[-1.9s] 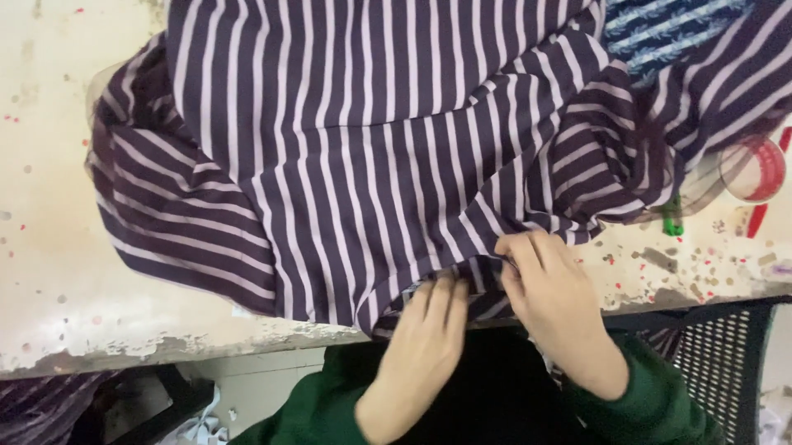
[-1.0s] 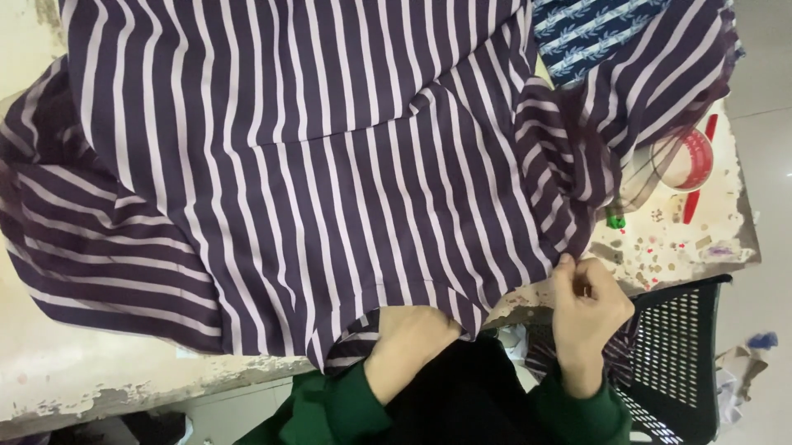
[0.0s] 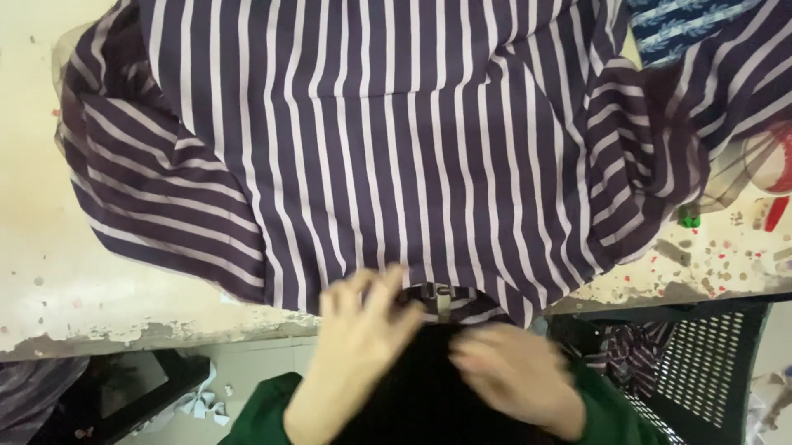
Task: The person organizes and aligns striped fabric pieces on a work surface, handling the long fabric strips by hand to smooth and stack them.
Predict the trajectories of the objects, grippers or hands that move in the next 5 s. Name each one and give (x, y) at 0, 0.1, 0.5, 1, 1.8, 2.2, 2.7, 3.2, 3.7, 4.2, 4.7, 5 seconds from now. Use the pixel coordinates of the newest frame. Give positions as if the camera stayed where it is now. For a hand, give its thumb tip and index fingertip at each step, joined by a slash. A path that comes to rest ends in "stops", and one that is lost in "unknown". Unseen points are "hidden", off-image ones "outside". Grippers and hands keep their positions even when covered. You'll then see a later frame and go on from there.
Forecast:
purple striped long-sleeved dress: (390, 130) (397, 131) (385, 129) (380, 133) (383, 131) (381, 131) (382, 133) (392, 126) (388, 102) outside outside (370, 46)
left hand: (405, 315)/(410, 309) (371, 297)/(377, 288) (360, 293)/(371, 277) (369, 295)/(389, 287) (422, 318)/(420, 305) (409, 313)/(418, 310) (428, 317)/(430, 282) (382, 343)/(364, 317) (356, 296)/(370, 281) (331, 114)/(329, 88) (324, 121)/(317, 97) (257, 296)/(297, 264)
right hand: (465, 366)/(458, 359) (401, 328)/(394, 305) (402, 299)/(389, 282) (456, 331)/(441, 323) (447, 317)/(448, 296) (448, 308)/(442, 302) (459, 298)/(451, 275) (537, 302)/(526, 299) (527, 295)/(515, 268) (510, 90)/(503, 68) (507, 95)/(498, 75) (544, 211)/(504, 187)

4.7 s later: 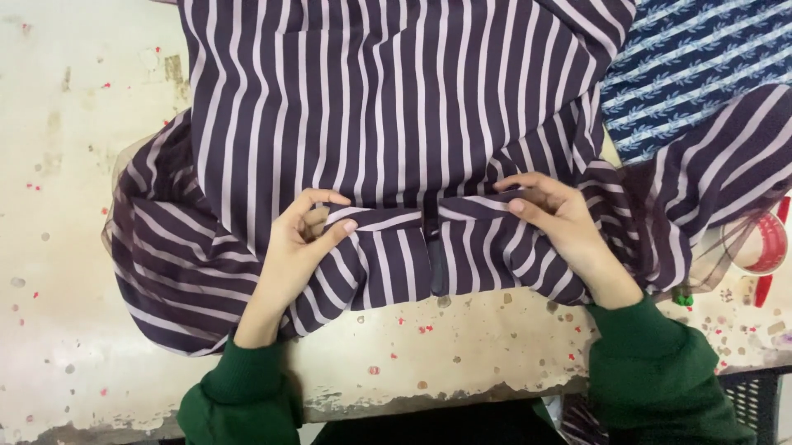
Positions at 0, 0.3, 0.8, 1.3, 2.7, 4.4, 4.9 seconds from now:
purple striped long-sleeved dress: (402, 124) (391, 187) (350, 187) (335, 150) (335, 190) (517, 141) (505, 146)
left hand: (347, 228)/(340, 206) (299, 412)/(331, 375) (207, 328)/(193, 297) (196, 230)/(202, 224) (289, 377)/(282, 376) (147, 325)/(150, 331) (61, 321)/(34, 344)
right hand: (504, 205)/(495, 185) (544, 319)/(508, 292) (458, 256)/(438, 205) (213, 205)/(199, 197) (225, 211)/(236, 206) (661, 207)/(644, 205) unknown

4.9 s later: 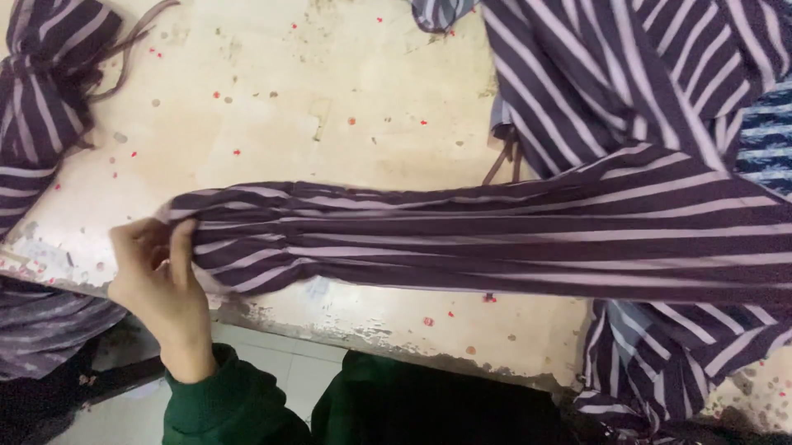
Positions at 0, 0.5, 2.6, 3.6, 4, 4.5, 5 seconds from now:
purple striped long-sleeved dress: (650, 179) (623, 174) (520, 134) (624, 147) (643, 170) (651, 182) (660, 148)
left hand: (186, 217)/(162, 231) (251, 223)/(244, 201) (221, 229)/(223, 233) (283, 213)/(259, 170) (285, 271)/(288, 262) (255, 263)/(261, 263) (245, 167)/(255, 159)

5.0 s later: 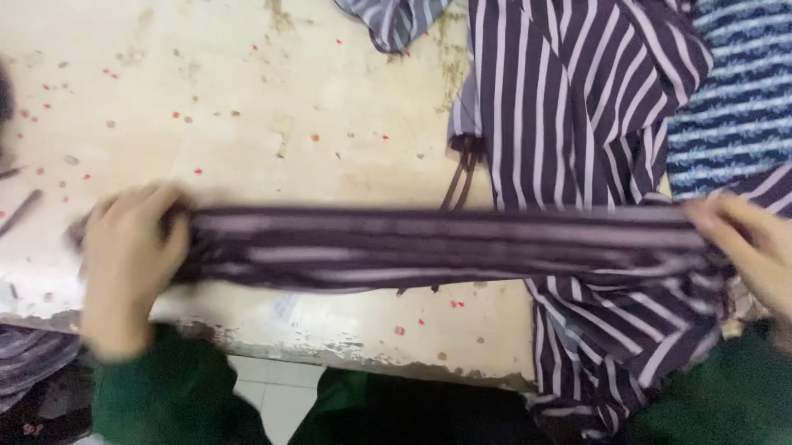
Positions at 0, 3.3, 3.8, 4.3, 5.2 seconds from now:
purple striped long-sleeved dress: (582, 192) (614, 92) (570, 85) (448, 67) (492, 91)
left hand: (176, 224)/(188, 215) outside (468, 244)/(490, 231) (391, 212)/(383, 186) (570, 226)/(557, 201)

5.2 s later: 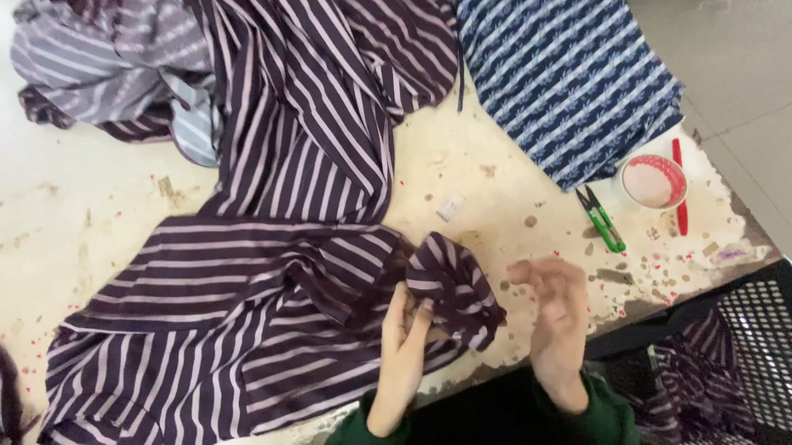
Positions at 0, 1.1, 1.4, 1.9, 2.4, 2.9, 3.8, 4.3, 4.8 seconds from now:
purple striped long-sleeved dress: (291, 235) (273, 246) (274, 240) (267, 250) (251, 262) (276, 252) (262, 255) (266, 251) (248, 259)
left hand: (426, 306)/(414, 279) (378, 285)/(396, 283) (371, 313)/(401, 303) (360, 357)/(375, 340) (245, 403)/(231, 376) (315, 291)/(321, 281) (321, 310)/(324, 323) (286, 335)/(277, 328) (303, 307)/(291, 304)
right hand: (546, 303)/(536, 265) (462, 285)/(438, 286) (457, 316)/(440, 290) (474, 246)/(476, 246) (604, 276)/(597, 257) (571, 247)/(576, 234) (730, 304)/(742, 302) (740, 290)/(757, 297) (552, 241)/(559, 219)

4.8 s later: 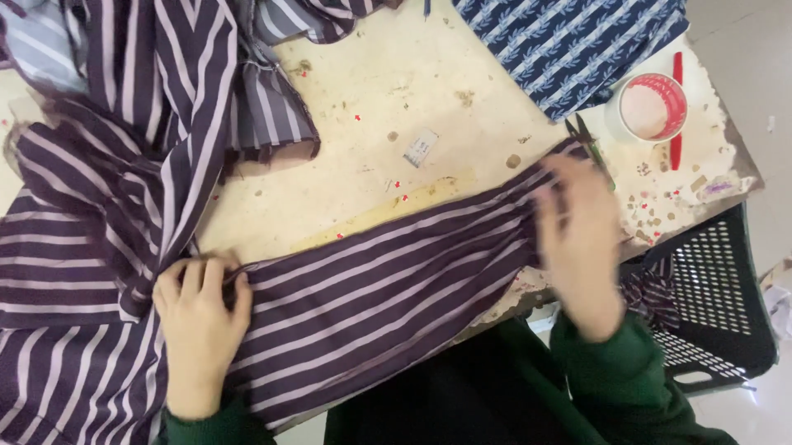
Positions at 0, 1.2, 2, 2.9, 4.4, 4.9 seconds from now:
purple striped long-sleeved dress: (142, 235) (179, 196) (103, 269) (100, 252) (74, 193) (119, 182)
left hand: (242, 278)/(226, 275) (246, 276)/(231, 272) (230, 302)/(203, 268) (20, 339)/(39, 331) outside outside
right hand: (544, 188)/(550, 157) (517, 199)/(530, 136) (472, 197)/(469, 143) (520, 113)/(511, 98) unknown

